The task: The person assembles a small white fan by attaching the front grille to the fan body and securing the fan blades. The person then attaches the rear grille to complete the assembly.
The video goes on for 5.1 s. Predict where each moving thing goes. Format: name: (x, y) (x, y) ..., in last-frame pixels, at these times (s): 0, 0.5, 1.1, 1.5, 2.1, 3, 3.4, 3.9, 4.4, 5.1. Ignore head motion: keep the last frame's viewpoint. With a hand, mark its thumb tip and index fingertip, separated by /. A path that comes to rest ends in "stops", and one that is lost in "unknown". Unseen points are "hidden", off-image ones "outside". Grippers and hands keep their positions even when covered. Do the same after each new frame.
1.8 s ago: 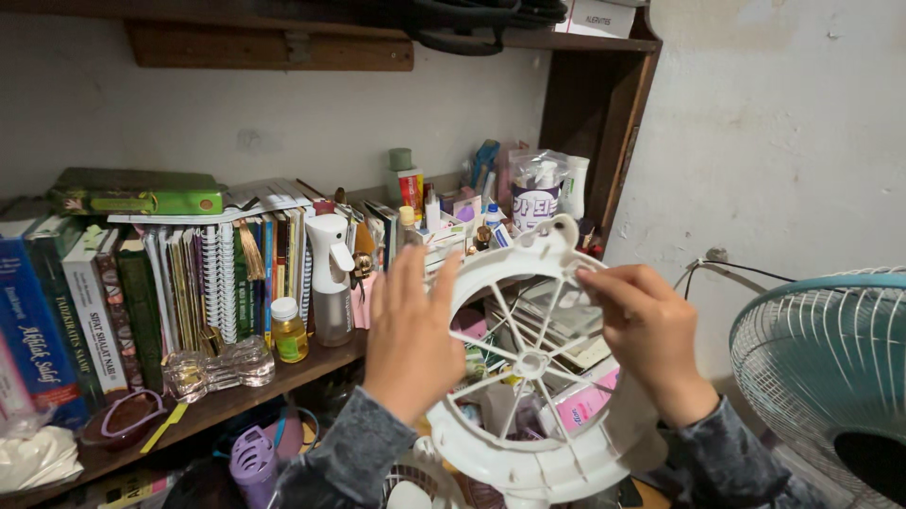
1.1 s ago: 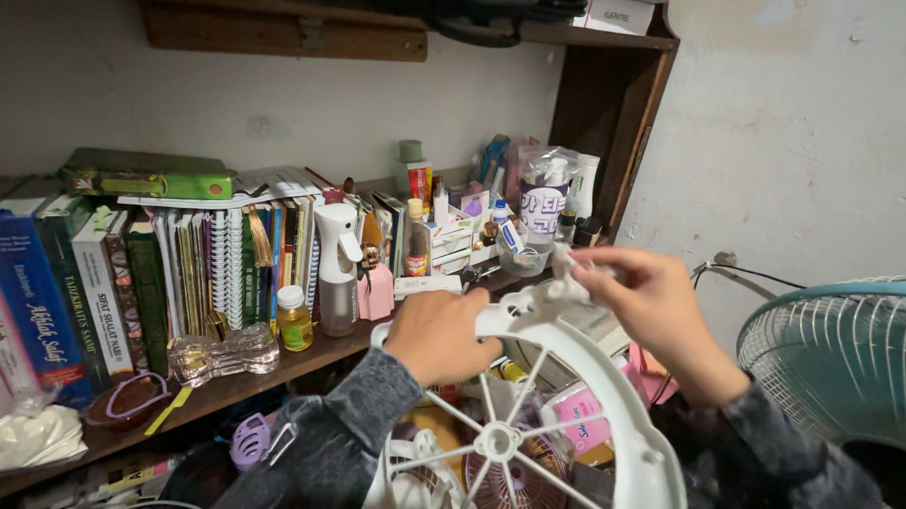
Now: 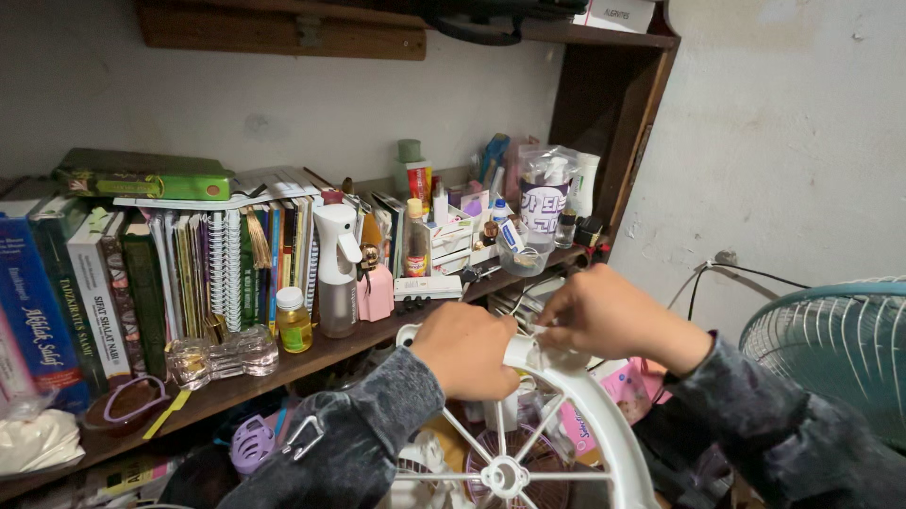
white spoked fan grille frame: (505, 471) (500, 476) (501, 459) (503, 459) (493, 443) (497, 447) (501, 443) (502, 436) (516, 431) (517, 413)
crumpled soiled wet wipe: (549, 344) (560, 347) (548, 293) (541, 293) (531, 292) (512, 324) hidden hidden hidden (571, 271)
left hand: (503, 375)/(490, 347) (509, 385)/(491, 362) (490, 359)/(478, 320) (484, 361)/(483, 299) (482, 344)/(484, 308) (486, 344)/(487, 300) (497, 341)/(492, 306) (495, 331)/(491, 298) (501, 323)/(496, 299) (489, 307)/(482, 276)
right hand: (550, 339)/(542, 325) (577, 344)/(569, 330) (578, 301)/(558, 285) (526, 362)/(517, 355) (546, 317)/(538, 288) (550, 347)/(529, 327) (541, 335)/(534, 319) (544, 328)/(552, 315) (543, 318)/(542, 312) (598, 255)/(594, 232)

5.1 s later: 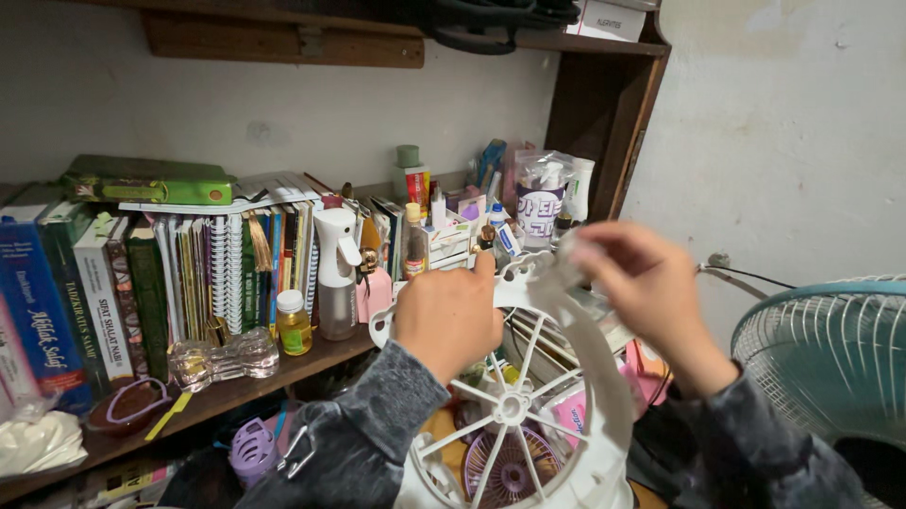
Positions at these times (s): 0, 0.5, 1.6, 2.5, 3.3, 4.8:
white spoked fan grille frame: (510, 407) (520, 411) (525, 390) (547, 379) (525, 386) (488, 369)
crumpled soiled wet wipe: (561, 269) (540, 283) (552, 284) (541, 273) (519, 273) (551, 263)
left hand: (482, 305)/(475, 275) (495, 303)/(483, 276) (516, 315)/(466, 261) (537, 304)/(497, 279) (504, 295)/(458, 287) (459, 267)/(465, 229)
right hand: (586, 253)/(582, 231) (551, 273)/(545, 258) (591, 281)/(560, 254) (567, 301)/(552, 280) (557, 285)/(546, 267) (569, 288)/(545, 263)

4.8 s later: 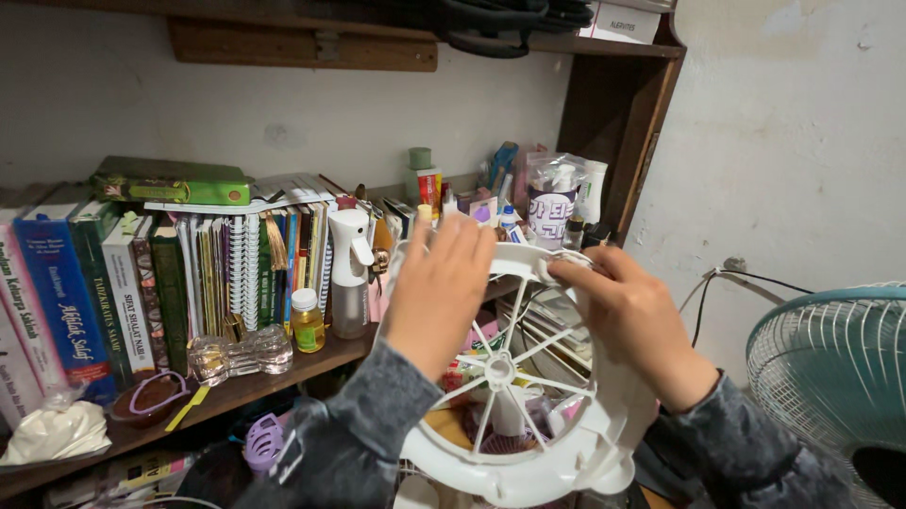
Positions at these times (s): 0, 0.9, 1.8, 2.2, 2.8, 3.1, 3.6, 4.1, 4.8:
white spoked fan grille frame: (500, 369) (518, 389) (528, 398) (533, 411) (493, 380) (511, 373) (523, 378) (544, 377) (555, 350)
crumpled soiled wet wipe: (563, 266) (564, 265) (527, 268) (605, 199) (575, 307) (548, 273) (591, 290) (612, 292) (530, 304)
left hand: (473, 268)/(479, 230) (508, 289)/(469, 275) (515, 301)/(472, 296) (523, 311)/(480, 306) (506, 297)/(457, 268) (521, 305)/(475, 267) (522, 308)/(492, 268) (473, 283)/(478, 267) (510, 290)/(488, 306)
right hand: (581, 291)/(558, 265) (600, 284)/(582, 267) (543, 319)/(520, 284) (644, 257)/(619, 229) (600, 325)/(574, 314) (569, 313)/(556, 278) (589, 324)/(591, 300) (619, 318)/(623, 300) (525, 316)/(534, 302)

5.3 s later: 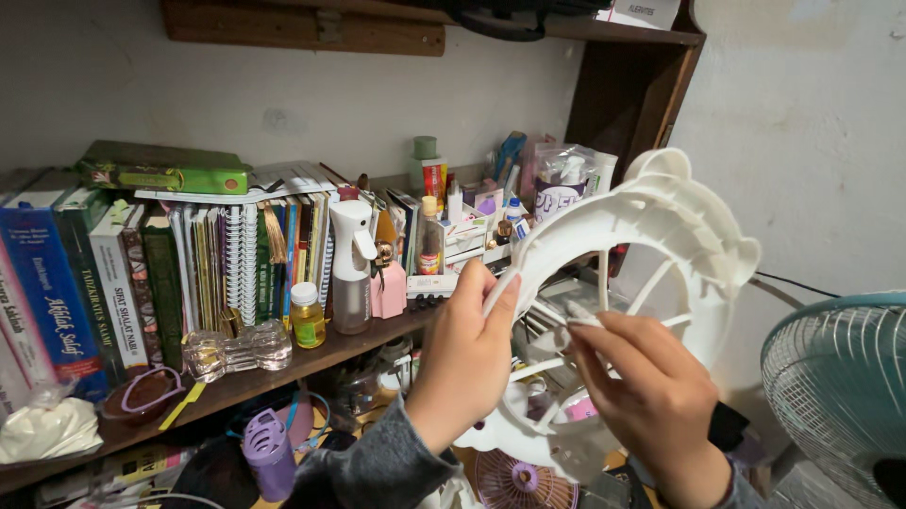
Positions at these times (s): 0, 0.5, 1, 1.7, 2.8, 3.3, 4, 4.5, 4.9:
white spoked fan grille frame: (595, 322) (579, 305) (563, 291) (586, 303) (605, 289) (591, 297) (511, 353) (422, 418) (333, 503)
crumpled soiled wet wipe: (578, 322) (527, 287) (601, 314) (502, 343) (586, 312) (575, 335) (527, 332) (501, 403) (485, 462)
left hand: (513, 285)/(493, 303) (490, 267)/(480, 288) (453, 258)/(451, 284) (479, 276)/(466, 296) (509, 327)/(500, 320) (491, 311)/(482, 311) (440, 333)/(432, 351) (342, 417)/(342, 433) outside
right hand: (575, 338)/(583, 324) (529, 303)/(531, 287) (634, 319)/(630, 296) (516, 382)/(497, 357) (591, 315)/(606, 299) (596, 336)/(604, 292) (543, 323)/(544, 303) (523, 399)/(512, 380) (497, 456)/(496, 449)

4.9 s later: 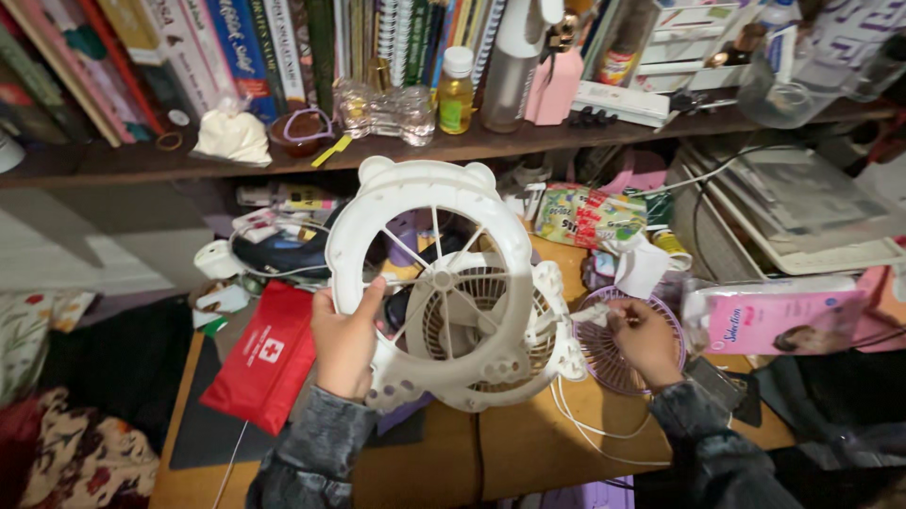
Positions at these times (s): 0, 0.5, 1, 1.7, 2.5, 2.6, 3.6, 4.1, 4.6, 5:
white spoked fan grille frame: (442, 283) (323, 322) (280, 350) (281, 357) (279, 360) (282, 359) (260, 291) (424, 246) (659, 124) outside
crumpled soiled wet wipe: (595, 314) (610, 337) stops
clean white wet wipe: hidden hidden hidden hidden hidden hidden (492, 307) (596, 199) outside (878, 312)
left hand: (379, 282)/(355, 287) (251, 337)/(232, 348) (214, 357)/(199, 370) (213, 357)/(201, 363) (208, 369)/(196, 378) (213, 367)/(199, 376) (182, 283)/(186, 284) (327, 215)/(319, 220) (487, 92)/(463, 71) (819, 49)/(745, 3)
right hand: (612, 315)/(612, 308) (425, 390)/(417, 378) (421, 403)/(412, 378) (405, 377)/(409, 373) (388, 383)/(398, 369) (389, 380)/(401, 367) (522, 257)/(526, 245) (607, 224)/(618, 198) (854, 328)/(899, 283) (858, 374)/(859, 325)

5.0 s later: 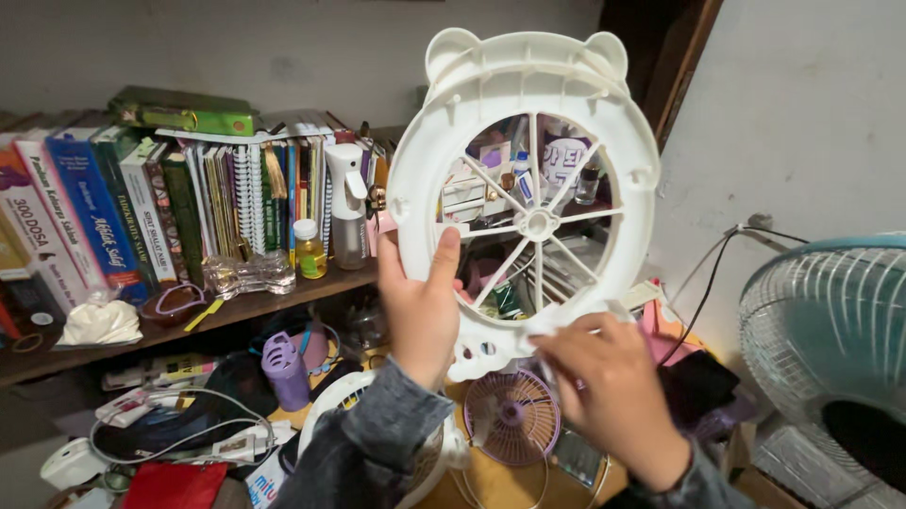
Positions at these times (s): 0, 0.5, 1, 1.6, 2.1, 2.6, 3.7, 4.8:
white spoked fan grille frame: (535, 221) (601, 194) (574, 196) (569, 208) (569, 218) (566, 243) (557, 267) (545, 263)
clean white wet wipe: (545, 329) (542, 330) (539, 319) (548, 291) (567, 247) (516, 289) (533, 158) (542, 167)
left hand: (450, 234)/(423, 217) (507, 209)/(485, 203) (483, 212)/(467, 206) (447, 199)/(470, 191) (451, 219)/(476, 217) (490, 242)/(497, 263) (435, 251)/(449, 242) (433, 235)/(452, 250)
right hand: (555, 363)/(538, 339) (580, 369)/(561, 337) (582, 357)/(556, 331) (560, 324)/(559, 310) (586, 280)/(585, 239) (510, 291)/(516, 276) (545, 178)/(552, 156) (552, 198)/(553, 176)

